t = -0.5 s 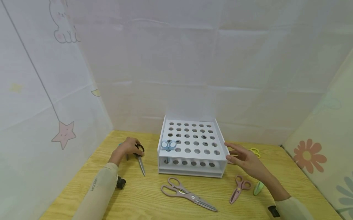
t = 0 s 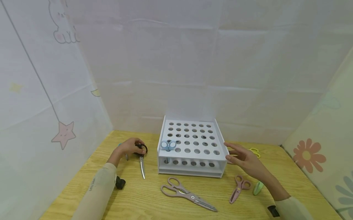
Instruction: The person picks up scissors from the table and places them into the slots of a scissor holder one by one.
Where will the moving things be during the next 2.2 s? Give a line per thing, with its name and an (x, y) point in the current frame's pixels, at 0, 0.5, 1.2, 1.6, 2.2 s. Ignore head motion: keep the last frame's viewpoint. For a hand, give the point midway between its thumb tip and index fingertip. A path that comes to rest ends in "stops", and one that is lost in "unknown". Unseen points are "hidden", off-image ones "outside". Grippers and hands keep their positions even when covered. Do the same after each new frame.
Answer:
black-handled scissors: (141, 157) (144, 154) (150, 147) (148, 137) hidden
left hand: (148, 148) (151, 140) (155, 133) (152, 123) unknown

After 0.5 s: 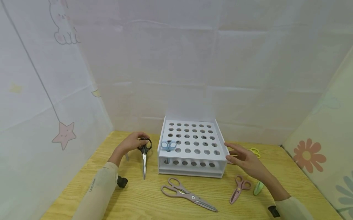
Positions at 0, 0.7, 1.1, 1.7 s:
black-handled scissors: (145, 155) (150, 147) (149, 138) hidden
left hand: (152, 140) (156, 133) (153, 124) unknown

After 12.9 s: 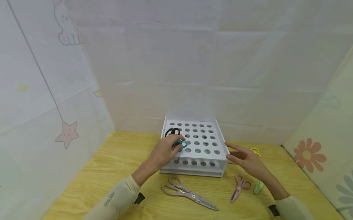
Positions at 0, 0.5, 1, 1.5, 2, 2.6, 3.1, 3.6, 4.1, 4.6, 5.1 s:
left hand: (187, 144) (187, 144) (186, 145) (186, 146) (185, 144) (192, 153) (189, 176) (178, 190) stops

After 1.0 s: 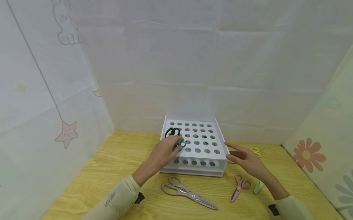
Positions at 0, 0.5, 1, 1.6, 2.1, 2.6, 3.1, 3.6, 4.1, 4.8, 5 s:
large dusty-pink kitchen shears: (189, 194) (189, 194) (189, 194) (189, 194) (189, 194) (189, 194) (190, 195) (190, 195) (190, 195) (191, 184) (190, 183)
left hand: (186, 145) (186, 145) (185, 144) (192, 153) (189, 176) (178, 189) (177, 190) (175, 189) (176, 188) (182, 170) (182, 168)

